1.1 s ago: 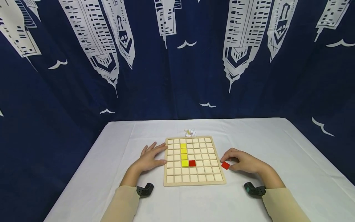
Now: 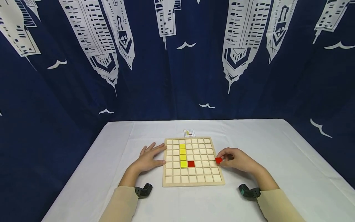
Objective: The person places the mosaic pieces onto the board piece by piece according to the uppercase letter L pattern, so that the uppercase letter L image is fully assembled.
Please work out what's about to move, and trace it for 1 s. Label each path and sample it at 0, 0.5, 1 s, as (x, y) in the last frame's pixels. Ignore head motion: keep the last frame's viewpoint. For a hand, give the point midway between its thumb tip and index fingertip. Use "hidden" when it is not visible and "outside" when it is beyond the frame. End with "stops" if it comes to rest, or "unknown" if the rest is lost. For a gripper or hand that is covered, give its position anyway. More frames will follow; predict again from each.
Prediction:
red square mosaic tile: (219, 160) (206, 158) hidden
right hand: (222, 162) (211, 160) unknown

